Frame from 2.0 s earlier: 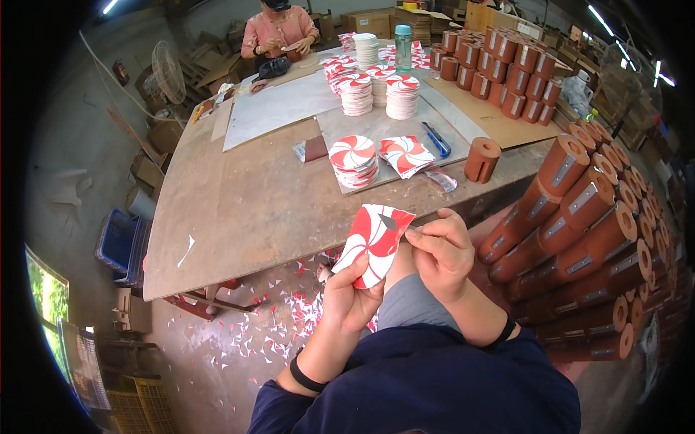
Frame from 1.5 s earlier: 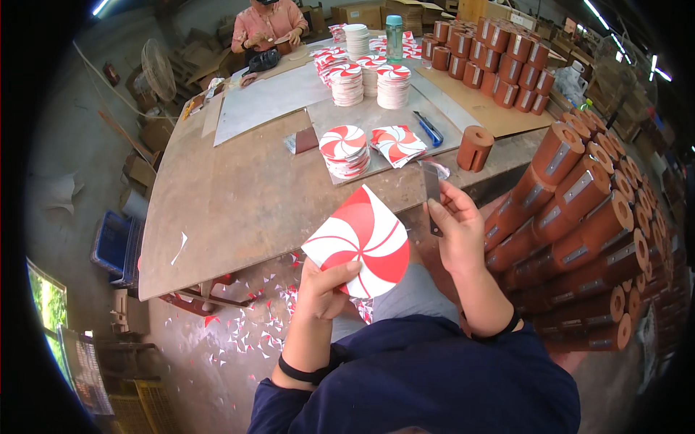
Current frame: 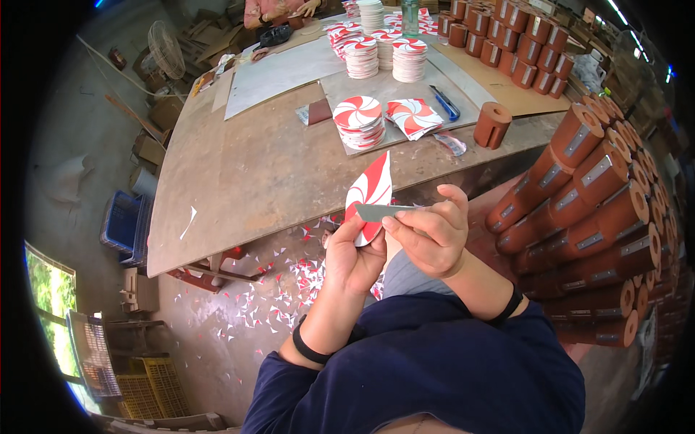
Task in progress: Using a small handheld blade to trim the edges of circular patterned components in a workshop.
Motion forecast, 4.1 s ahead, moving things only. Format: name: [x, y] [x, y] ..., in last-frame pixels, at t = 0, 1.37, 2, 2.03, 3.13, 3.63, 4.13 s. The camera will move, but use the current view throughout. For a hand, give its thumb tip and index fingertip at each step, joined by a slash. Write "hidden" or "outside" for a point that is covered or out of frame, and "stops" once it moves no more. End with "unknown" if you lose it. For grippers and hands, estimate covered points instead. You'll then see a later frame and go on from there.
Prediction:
small flat metal blade: [388, 213] [401, 210] [416, 195] [416, 195] [411, 218] [414, 202] [432, 193]
left hand: [356, 214]/[364, 205] [360, 216]/[369, 202] [367, 223]/[373, 197] [368, 224]/[372, 197] [361, 213]/[350, 189] [369, 213]/[373, 194] [359, 209]/[366, 198]
right hand: [402, 228]/[392, 222] [417, 224]/[410, 219] [432, 208]/[424, 207] [432, 208]/[424, 206] [412, 224]/[404, 216] [420, 200]/[412, 195] [432, 197]/[435, 189]

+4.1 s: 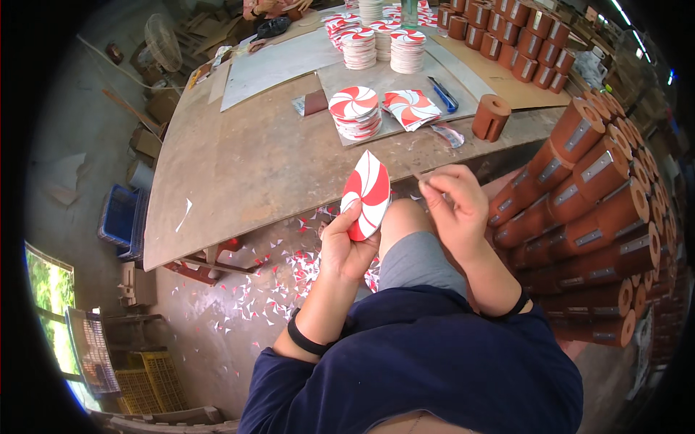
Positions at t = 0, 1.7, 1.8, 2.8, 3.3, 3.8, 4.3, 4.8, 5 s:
red and white swirl disc: [366, 197] [375, 207] [375, 207] [382, 218] [387, 224] [388, 230] [391, 244] [390, 252] [376, 230]
small flat metal blade: [428, 184] [413, 194] [412, 194] [423, 205] [425, 198] [426, 201] [421, 212] [444, 190] [411, 235]
left hand: [353, 201]/[360, 189] [365, 212]/[377, 197] [366, 212]/[378, 198] [372, 226]/[383, 198] [378, 230]/[385, 202] [381, 237]/[386, 203] [386, 252]/[388, 210] [385, 264]/[378, 229] [376, 241]/[367, 207]
right hand: [427, 189]/[430, 180] [425, 206]/[416, 199] [425, 205]/[417, 198] [439, 220]/[430, 209] [437, 207]/[431, 201] [439, 212]/[430, 203] [444, 206]/[444, 204] [444, 203]/[449, 180] [421, 245]/[412, 232]

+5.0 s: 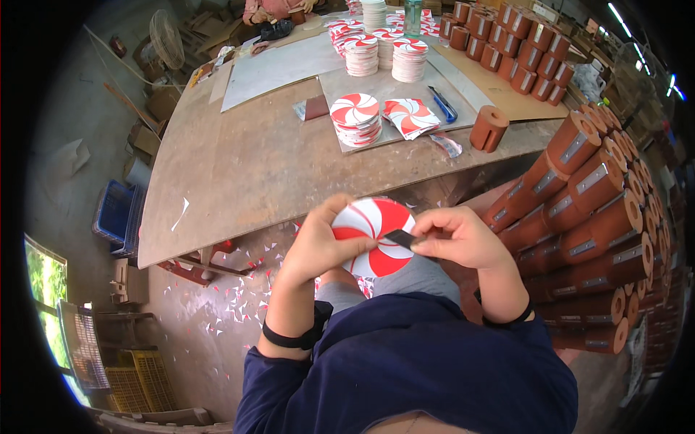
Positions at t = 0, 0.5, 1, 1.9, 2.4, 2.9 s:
red and white swirl disc: [375, 237] [360, 196] [370, 203] [376, 210] [372, 208] [378, 215]
small flat metal blade: [409, 242] [418, 194] [398, 199] [410, 197] [406, 198] [419, 200]
left hand: [374, 247]/[366, 213] [350, 209]/[359, 196] [358, 216]/[370, 205] [364, 225]/[375, 210] [362, 226]/[374, 205] [368, 232]/[381, 206]
right hand: [419, 252]/[410, 239] [417, 210]/[419, 198] [417, 212]/[407, 203] [422, 217]/[419, 198] [423, 210]/[416, 202] [432, 212]/[425, 207]

